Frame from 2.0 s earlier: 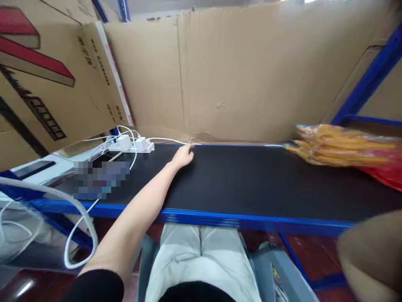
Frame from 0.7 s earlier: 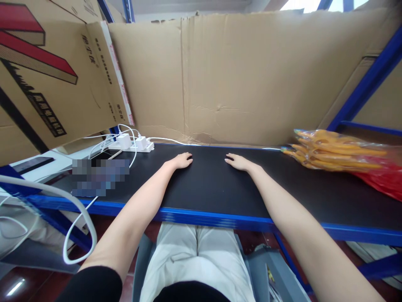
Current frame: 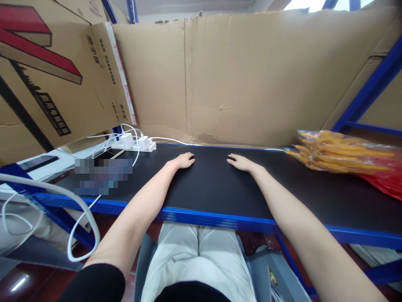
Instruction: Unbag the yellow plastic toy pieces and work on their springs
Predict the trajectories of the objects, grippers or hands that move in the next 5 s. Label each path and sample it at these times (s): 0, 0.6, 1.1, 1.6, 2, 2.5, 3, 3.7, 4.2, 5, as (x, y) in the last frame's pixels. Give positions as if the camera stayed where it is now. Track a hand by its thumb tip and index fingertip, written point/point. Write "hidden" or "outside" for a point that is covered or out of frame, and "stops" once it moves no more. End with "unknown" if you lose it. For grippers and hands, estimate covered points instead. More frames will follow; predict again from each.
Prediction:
clear plastic bag with colorful header: (334, 140) (334, 140) (304, 140) (273, 140) (214, 152) (212, 150) (213, 149) (218, 147) (222, 141) (228, 131)
bunch of yellow plastic toy pieces: hidden hidden hidden (273, 143) (212, 153) (212, 151) (213, 150) (217, 149) (221, 145) (223, 149)
left hand: (195, 160)/(194, 156) (195, 160)/(195, 156) (195, 160)/(195, 156) (195, 160)/(194, 156) (195, 163)/(194, 145) (197, 155)/(198, 156) (196, 155)/(198, 154) (203, 144)/(204, 144) (208, 138)/(209, 138) (209, 134)/(212, 135)

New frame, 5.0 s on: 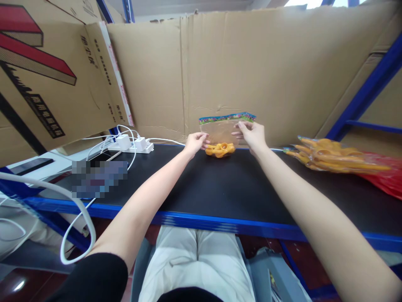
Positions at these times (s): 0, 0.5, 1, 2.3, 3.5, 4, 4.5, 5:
clear plastic bag with colorful header: (225, 131) (223, 104) (210, 139) (212, 146) (209, 151) (209, 153) (208, 156) (203, 152)
left hand: (206, 134)/(209, 135) (187, 111)/(196, 110) (197, 142)/(195, 144) (191, 138)/(189, 148) (188, 138)/(189, 145) (185, 140)/(186, 141) (185, 138)/(185, 145) (178, 138)/(179, 139)
right hand: (236, 119)/(237, 126) (258, 91)/(238, 97) (228, 135)/(228, 139) (230, 137)/(234, 143) (226, 138)/(228, 145) (225, 141)/(224, 142) (224, 142)/(226, 148) unknown

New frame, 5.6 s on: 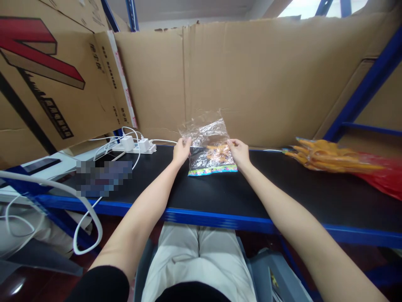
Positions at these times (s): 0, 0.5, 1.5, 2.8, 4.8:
clear plastic bag with colorful header: (209, 146) (209, 140) (198, 123) (170, 137) (167, 148)
left hand: (190, 138)/(189, 143) (188, 139)/(188, 145) (188, 148)/(198, 140) (181, 153)/(180, 150) (178, 155)/(179, 155)
right hand: (226, 139)/(226, 143) (228, 138)/(227, 142) (231, 139)/(229, 140) (218, 162)/(215, 158) unknown

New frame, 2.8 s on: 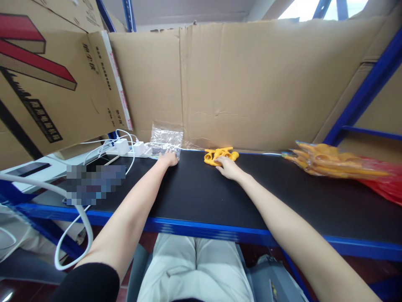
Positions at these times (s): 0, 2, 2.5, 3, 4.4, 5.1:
clear plastic bag with colorful header: (165, 141) (162, 153) stops
clear plastic bag with colorful header: (328, 154) (328, 154) (306, 146) (287, 139) (220, 148) (227, 146)
bunch of yellow plastic toy pieces: hidden hidden hidden (285, 138) (220, 150) (227, 148)
left hand: (178, 157)/(177, 153) (175, 159)/(175, 159) (177, 157)/(174, 160) (180, 158)/(176, 157) (211, 143)/(214, 145) (211, 140)/(212, 144)

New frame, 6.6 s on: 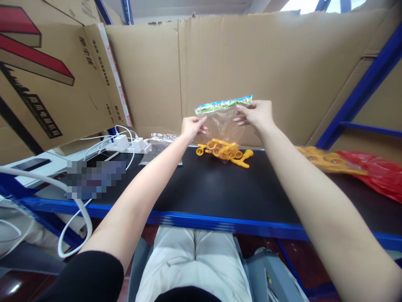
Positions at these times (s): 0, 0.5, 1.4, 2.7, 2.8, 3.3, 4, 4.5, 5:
clear plastic bag with colorful header: (224, 120) (210, 112) (208, 139) (205, 151) (206, 151) (206, 150) (207, 156) stops
bunch of yellow plastic toy pieces: (218, 148) (214, 156) stops
left hand: (209, 115)/(205, 122) (185, 119)/(189, 121) (190, 139)/(191, 141) (187, 135)/(188, 142) (188, 135)/(188, 143) (192, 136)/(187, 143) (187, 134)/(185, 144) (188, 134)/(189, 141) (189, 133)/(189, 139)
right hand: (236, 106)/(240, 105) (237, 113)/(226, 119) (225, 137)/(227, 135) (224, 134)/(224, 140) (225, 134)/(225, 141) (224, 136)/(224, 143) (222, 135)/(222, 141) (225, 136)/(226, 138) (227, 133)/(230, 143)

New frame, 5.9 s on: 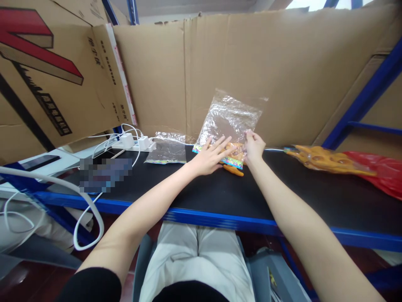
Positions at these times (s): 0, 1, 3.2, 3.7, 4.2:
clear plastic bag with colorful header: (227, 129) (169, 146) stops
clear bag of yellow toy pieces: (328, 158) (328, 158) hidden (329, 159) (326, 145)
left hand: (225, 166)/(237, 148) (181, 166)/(175, 156) (184, 160)/(187, 157) (187, 159)/(189, 155) (191, 152)/(194, 150)
right hand: (248, 128)/(241, 133) (223, 155)/(222, 151) unknown

